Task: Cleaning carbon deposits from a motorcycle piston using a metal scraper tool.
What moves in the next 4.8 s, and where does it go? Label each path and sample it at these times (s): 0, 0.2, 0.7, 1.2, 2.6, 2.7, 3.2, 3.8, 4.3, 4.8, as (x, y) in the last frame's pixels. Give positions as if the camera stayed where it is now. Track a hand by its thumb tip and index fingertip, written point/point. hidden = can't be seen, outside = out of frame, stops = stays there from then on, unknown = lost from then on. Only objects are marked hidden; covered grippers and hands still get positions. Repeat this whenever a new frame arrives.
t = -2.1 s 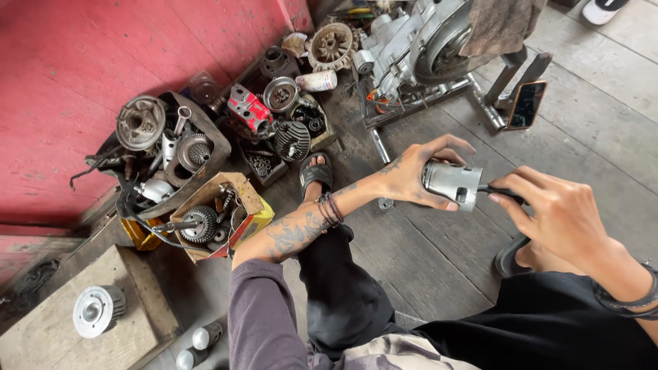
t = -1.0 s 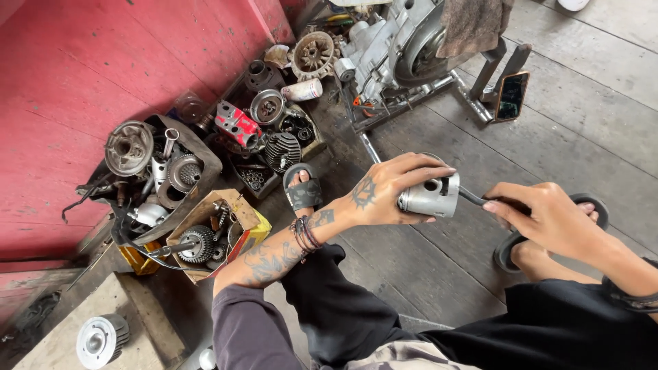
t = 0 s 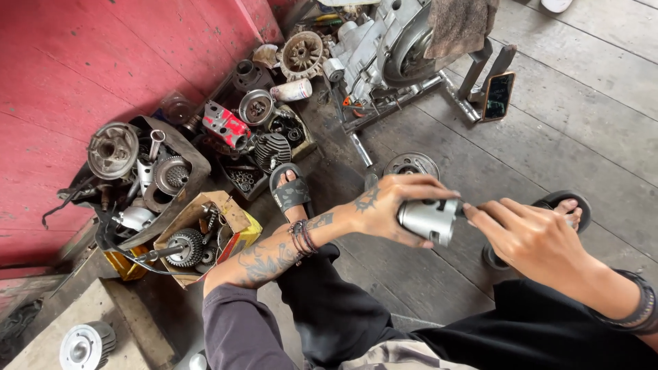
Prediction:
silver motorcycle piston: (428, 220) (424, 208) (420, 213) (415, 212) (417, 224) (411, 208) (413, 214) (413, 204) (420, 221) (415, 225)
black-handled wire brush: (465, 209) (463, 199) (464, 208) (469, 209) (456, 216) (463, 216) (450, 222) (458, 227) (453, 220) (451, 227)
left hand: (427, 247)/(457, 198) (419, 236)/(452, 187) (415, 238)/(443, 194) (408, 236)/(439, 195) (406, 245)/(441, 200) (403, 234)/(436, 186) (403, 229)/(437, 194) (417, 212)/(436, 176) (412, 233)/(447, 196) (407, 236)/(441, 202)
right hand: (495, 222)/(474, 205) (478, 212)/(478, 202) (475, 216)/(479, 206) (472, 219)/(477, 209) (464, 220)/(469, 230) (478, 221)/(479, 221) (467, 229)/(461, 224) (470, 227)/(461, 246) (455, 223)/(456, 211) (495, 243)/(455, 223)

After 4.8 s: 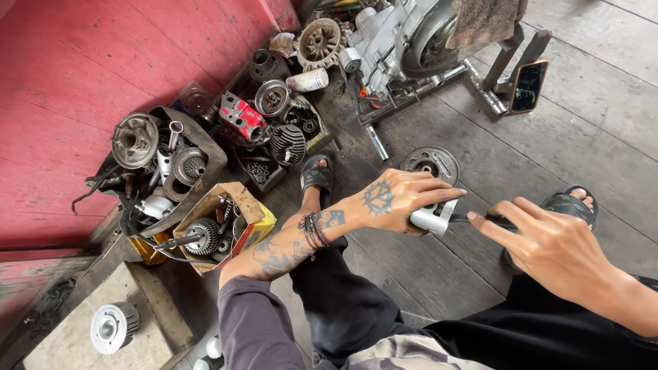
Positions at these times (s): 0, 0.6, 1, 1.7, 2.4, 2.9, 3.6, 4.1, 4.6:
silver motorcycle piston: (433, 215) (428, 195) (430, 216) (426, 213) (427, 215) (427, 205) (431, 209) (436, 204) (428, 216)
black-handled wire brush: (471, 218) (499, 205) (470, 218) (463, 218) (472, 211) (472, 205) (480, 214) (472, 210) (464, 217)
left hand: (424, 226)/(461, 192) (430, 212)/(455, 169) (423, 240)/(459, 197) (417, 234)/(454, 193) (416, 228)/(457, 192) (415, 218)/(456, 182) (421, 229)/(457, 186) (432, 229)/(464, 181) (417, 233)/(454, 195)
right hand: (519, 236)/(476, 214) (538, 220)/(535, 206) (509, 225)/(483, 216) (515, 235)/(481, 211) (484, 222)/(485, 211) (498, 221)/(490, 202) (539, 226)/(495, 207) (516, 224)/(485, 206) (511, 231)/(480, 211)

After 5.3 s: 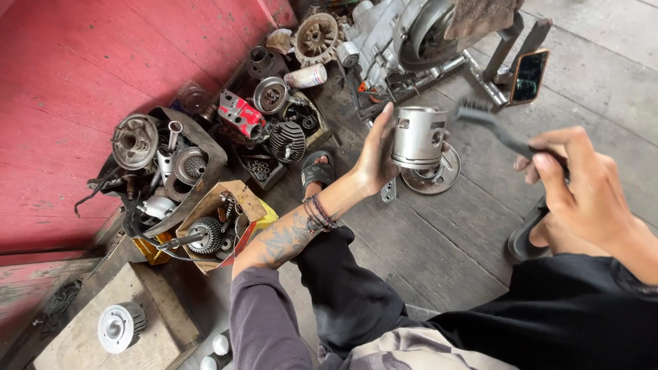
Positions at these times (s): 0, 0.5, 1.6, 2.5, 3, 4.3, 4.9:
silver motorcycle piston: (418, 138) (419, 143) (419, 155) (426, 162) (424, 162) (424, 163) (420, 168)
black-handled wire brush: (509, 138) (468, 179) (492, 179) (454, 193) (445, 197) (467, 174) (447, 200)
left hand: (388, 106)/(438, 116) (395, 110)/(436, 122) (404, 125)/(444, 135) (421, 140)/(436, 147) (417, 140)/(434, 140) (399, 128)/(422, 132) (398, 131)/(427, 137)
right hand: (539, 158)/(540, 142) (493, 189)/(487, 183) (508, 181)/(511, 158) (479, 194)/(469, 192) (474, 197)/(462, 191) (492, 175)/(483, 172) (479, 197)/(466, 195)

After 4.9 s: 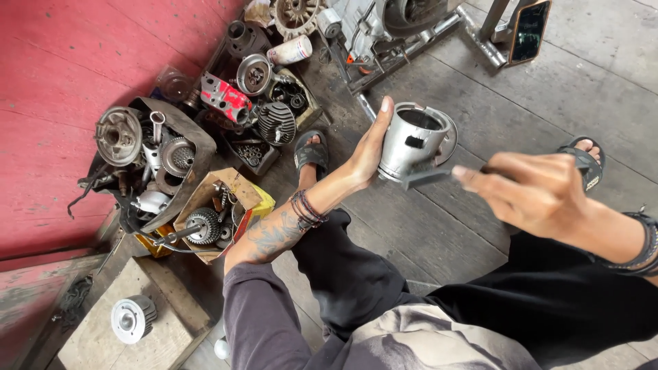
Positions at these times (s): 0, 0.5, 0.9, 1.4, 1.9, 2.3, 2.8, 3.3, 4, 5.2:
silver motorcycle piston: (411, 143) (411, 141) (417, 138) (419, 136) (421, 138) (411, 135) stops
black-handled wire brush: (440, 177) (525, 125) (461, 146) (440, 164) (487, 119) (513, 126) (500, 137) (495, 141) (487, 144) (454, 146)
left hand: (383, 104)/(417, 107) (392, 110)/(430, 118) (394, 99)/(445, 100) (399, 106)/(434, 102) (403, 108)/(437, 102) (402, 115)/(421, 115) (394, 106)/(428, 110) (396, 105)/(431, 111) (393, 102)/(426, 108) (402, 103)/(438, 107)
right hand: (475, 170)/(460, 170) (525, 129)/(541, 114) (493, 152)/(476, 142) (480, 164)/(455, 162) (510, 126)/(498, 116) (519, 132)/(521, 110) (509, 142)/(505, 124) (504, 147)/(498, 129) (496, 152)/(489, 135) (467, 155)/(460, 137)

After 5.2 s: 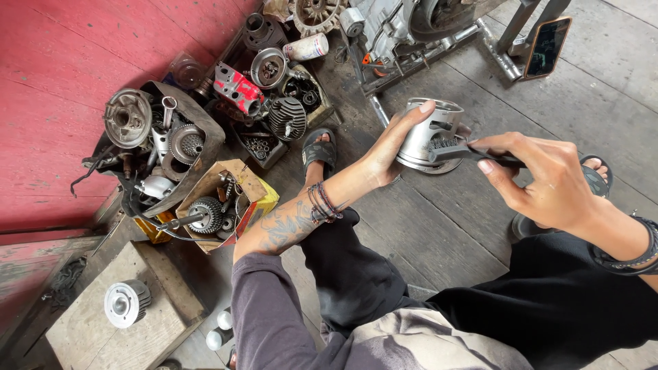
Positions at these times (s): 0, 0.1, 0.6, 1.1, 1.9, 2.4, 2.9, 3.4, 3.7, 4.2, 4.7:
left hand: (427, 106)/(458, 115) (425, 103)/(458, 114) (432, 102)/(461, 110) (427, 92)/(460, 105) (434, 104)/(460, 109) (442, 109)/(463, 111) (445, 119)/(453, 107) (443, 108)/(460, 111) (432, 106)/(458, 113) stops
right hand: (486, 163)/(481, 145) (490, 160)/(486, 147) (479, 163)/(478, 154) (481, 162)/(481, 155) (485, 165)/(483, 159) (483, 169)/(480, 161) (487, 162)/(482, 155) (483, 165)/(480, 158) (483, 158)/(480, 154) (479, 164)/(477, 162) (481, 166)/(479, 160)

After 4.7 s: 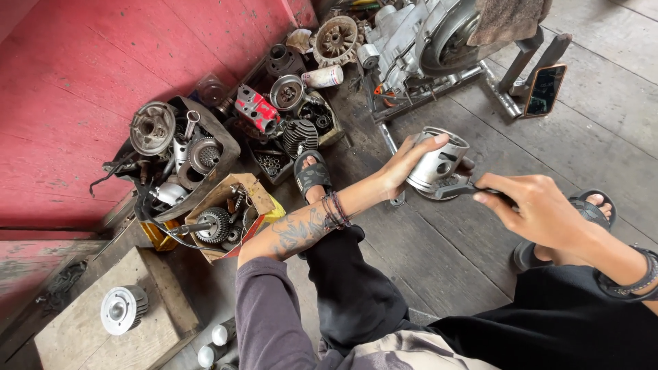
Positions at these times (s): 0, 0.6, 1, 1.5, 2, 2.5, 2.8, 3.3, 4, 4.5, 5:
black-handled wire brush: (471, 189) (471, 190) (472, 186) (489, 171) (486, 172) (468, 196) (470, 195) (479, 188) (472, 194) (463, 204) (462, 204)
left hand: (443, 139)/(464, 153) (443, 141)/(463, 153) (442, 138)/(463, 152) (444, 137)/(467, 151) (443, 142)/(462, 154) (447, 147)/(461, 153) (447, 145)/(462, 154) (446, 144)/(462, 153) (448, 145)/(461, 153) (455, 153)/(465, 156) (457, 153)/(463, 156)
right hand: (482, 199)/(481, 194) (481, 198)/(480, 192) (482, 194)/(483, 190) (495, 178)/(496, 183) (492, 179)/(493, 182) (476, 203)/(477, 200) (478, 203)/(479, 200) (488, 196)/(488, 192) (482, 202)/(482, 198) (474, 211)/(472, 204) (472, 212)/(472, 205)

